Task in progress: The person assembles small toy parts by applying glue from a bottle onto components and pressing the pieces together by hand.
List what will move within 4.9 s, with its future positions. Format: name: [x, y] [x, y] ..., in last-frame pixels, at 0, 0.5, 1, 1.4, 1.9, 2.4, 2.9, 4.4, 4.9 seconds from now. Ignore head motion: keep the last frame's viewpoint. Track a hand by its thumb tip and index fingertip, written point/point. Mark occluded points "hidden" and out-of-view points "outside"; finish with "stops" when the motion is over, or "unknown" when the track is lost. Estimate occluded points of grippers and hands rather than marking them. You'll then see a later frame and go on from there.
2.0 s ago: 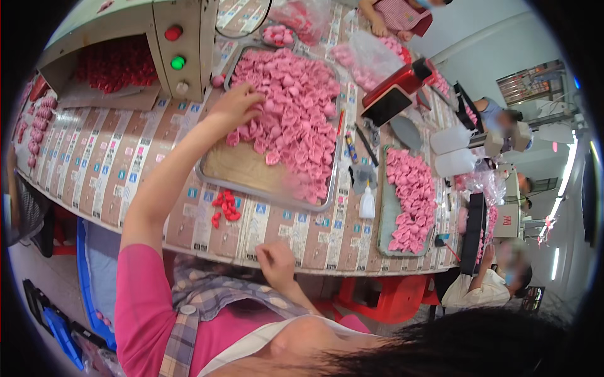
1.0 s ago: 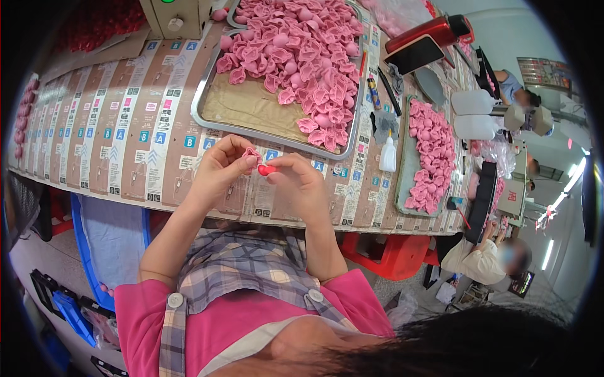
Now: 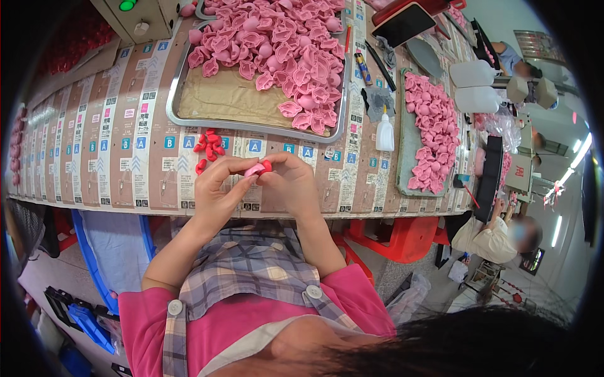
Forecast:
pink toy body half-shell: [254, 170] [258, 178] [257, 171] [254, 158] [263, 167] [271, 173] [269, 173] [266, 173] [260, 170]
small red toy part: [265, 167] [268, 174] [267, 174] [254, 169] [260, 178] [264, 182] [263, 182] [261, 184] [256, 181]
white glue bottle with yellow nozzle: [385, 134] [385, 134] [385, 134] [385, 134] [383, 133] [377, 176] [313, 203] [314, 195] [326, 199]
left hand: [251, 175]/[253, 161] [262, 185]/[262, 160] [256, 170]/[265, 176] [265, 172]/[265, 142] [267, 184]/[268, 156] [272, 191]/[270, 164] [272, 192]/[270, 164] [271, 191]/[268, 165] [267, 186]/[259, 158]
right hand: [261, 173]/[262, 160] [273, 170]/[271, 160] [265, 182]/[272, 170] [276, 177]/[281, 161] [370, 133]/[390, 138] [380, 187]/[394, 163] [295, 214]/[326, 188] [296, 197]/[328, 179] [308, 200]/[340, 182]

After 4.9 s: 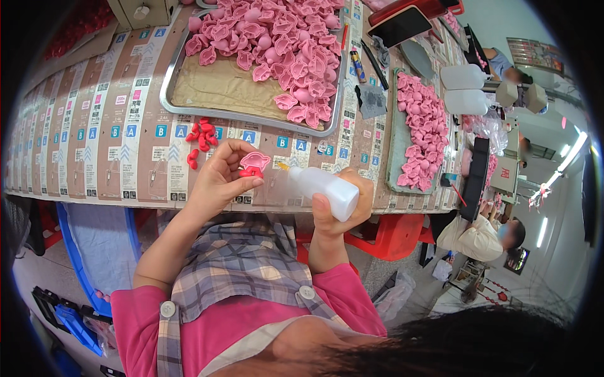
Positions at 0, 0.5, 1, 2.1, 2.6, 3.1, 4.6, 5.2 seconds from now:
pink toy body half-shell: [255, 161] [254, 160] [253, 159] [242, 153] [242, 158] [253, 165] [251, 178] [248, 181]
small red toy part: [250, 172] [249, 172] [249, 171] [238, 164] [237, 169] [247, 175] stops
white glue bottle with yellow nozzle: [326, 190] [319, 192] [374, 176] [380, 133] stops
pink domed toy half-shell: hidden hidden hidden [390, 153] [289, 158] [281, 167] [255, 184] [254, 184]
right hand: [307, 192]/[338, 174] [300, 192]/[332, 177] [375, 175]/[386, 169] [384, 156]/[393, 149] [296, 169]/[309, 153] [279, 177]/[290, 159] [245, 206]/[245, 169] [247, 198]/[256, 168]

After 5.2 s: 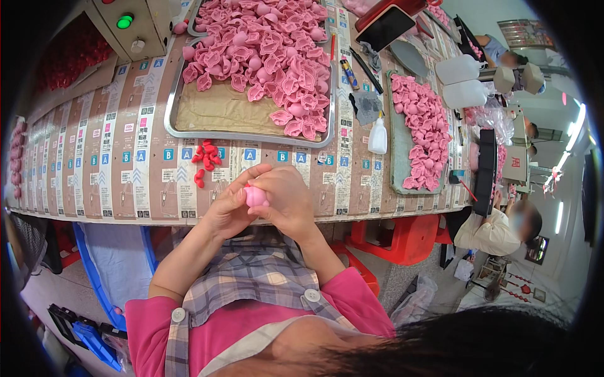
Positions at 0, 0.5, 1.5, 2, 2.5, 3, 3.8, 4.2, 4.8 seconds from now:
pink toy body half-shell: [250, 195] [254, 193] [257, 195] [257, 194] [255, 194] [275, 181] [263, 193] [165, 79] [127, 69]
small red toy part: [246, 189] [247, 189] [252, 190] [252, 190] [250, 188] [266, 182] [193, 108] [163, 76] hidden
pink domed toy half-shell: [257, 198] [258, 194] [261, 196] [261, 195] [259, 195] [279, 184] [265, 194] [165, 82] [127, 69]
left hand: [239, 192]/[267, 168] [258, 198]/[259, 158] [267, 205]/[262, 164] [267, 205]/[263, 164] [265, 200]/[264, 163] [270, 209]/[261, 160] [257, 198]/[260, 174] [168, 89]/[165, 73] [127, 72]/[124, 63]
right hand: [250, 211]/[257, 183] [256, 209]/[259, 184] [261, 207]/[262, 193] [260, 205]/[260, 193] [260, 206]/[262, 190] [273, 197]/[280, 175] [263, 194]/[261, 175] [284, 169]/[284, 145] [287, 164]/[286, 150]

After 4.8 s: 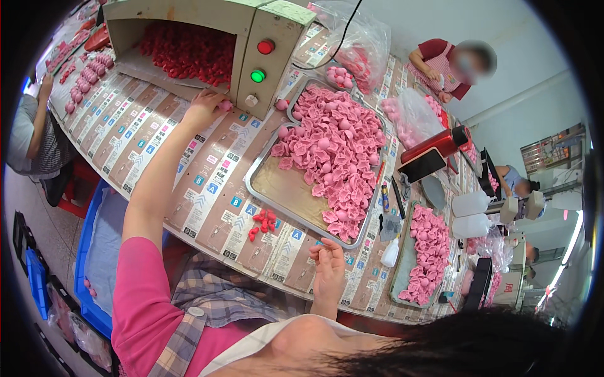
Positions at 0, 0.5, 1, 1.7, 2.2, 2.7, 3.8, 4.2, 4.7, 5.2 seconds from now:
white glue bottle with yellow nozzle: [391, 254] [391, 254] [391, 254] [391, 254] [391, 254] [391, 254] [391, 254] [391, 254] [386, 250] [375, 271]
pink toy body half-shell: hidden hidden [286, 161] [301, 221] [304, 241] [304, 248] [302, 246] [299, 240] [301, 240] [306, 248]
small red toy part: hidden hidden hidden [318, 244] [313, 245] [314, 251] [309, 247] [294, 245] [296, 248] [300, 255]
left hand: [226, 109]/[227, 99] [217, 109]/[220, 96] [284, 160]/[286, 155] [300, 220]/[304, 212] [303, 245]/[307, 237] [302, 251]/[308, 241] [300, 243]/[301, 249] [304, 251]/[307, 235] [302, 254]/[307, 234] [305, 262]/[311, 241]
right hand: [322, 250]/[324, 240] [317, 252]/[318, 243] [268, 220]/[271, 214] [320, 251]/[323, 246] [309, 255]/[316, 251] [312, 256]/[319, 252] [305, 257]/[315, 245] [316, 260]/[327, 248] [384, 248]/[391, 255] [370, 277]/[384, 265]

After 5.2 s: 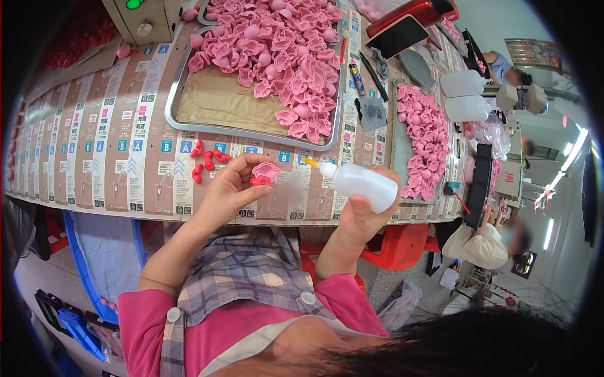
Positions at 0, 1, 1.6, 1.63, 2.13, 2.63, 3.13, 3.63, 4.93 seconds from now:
white glue bottle with yellow nozzle: [362, 185] [309, 205] [323, 199] [321, 199] [335, 201] [327, 197] [334, 201] [375, 143] [380, 149]
pink toy body half-shell: [266, 171] [269, 174] [267, 173] [267, 173] [264, 170] [263, 169] [263, 169] [249, 162] [248, 166]
small red toy part: [261, 181] [263, 185] [262, 183] [262, 183] [260, 182] [260, 182] [260, 180] [249, 175] [243, 177]
left hand: [270, 189]/[270, 159] [273, 193]/[275, 162] [274, 192]/[272, 161] [274, 192]/[272, 161] [271, 190]/[267, 160] [272, 189]/[266, 160] [271, 189]/[265, 158] [254, 181]/[249, 152] [251, 183]/[248, 154]
right hand: [356, 197]/[374, 172] [286, 216]/[320, 187] [302, 202]/[337, 182] [300, 202]/[336, 182] [311, 205]/[345, 187] [308, 200]/[343, 183] [319, 202]/[348, 189] [374, 139]/[382, 139] [279, 172]/[282, 166]

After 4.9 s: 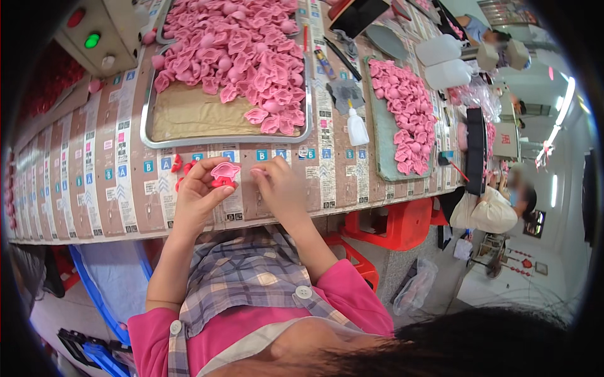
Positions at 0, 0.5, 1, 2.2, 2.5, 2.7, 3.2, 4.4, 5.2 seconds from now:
pink toy body half-shell: [226, 171] [232, 173] [240, 181] [234, 197] [233, 197] [233, 198] [236, 194] stops
small red toy part: [223, 183] [228, 183] [235, 189] [227, 189] stops
pink domed toy half-shell: [258, 172] [265, 165] [247, 182] [239, 199] [238, 199] [239, 200] [241, 196] stops
left hand: [232, 187]/[224, 159] [236, 189]/[231, 159] [246, 198]/[243, 167] [230, 203]/[244, 158] [223, 197]/[249, 161] [224, 198]/[248, 164] [239, 202]/[242, 158] [244, 201]/[244, 171] [245, 201]/[243, 168]
right hand: [260, 171]/[262, 165] [269, 172]/[274, 157] [253, 194]/[255, 171] [236, 216]/[234, 189] [235, 218]/[235, 189] [235, 220]/[236, 190] [241, 209]/[241, 184] [241, 202]/[241, 190] [241, 203]/[240, 191]

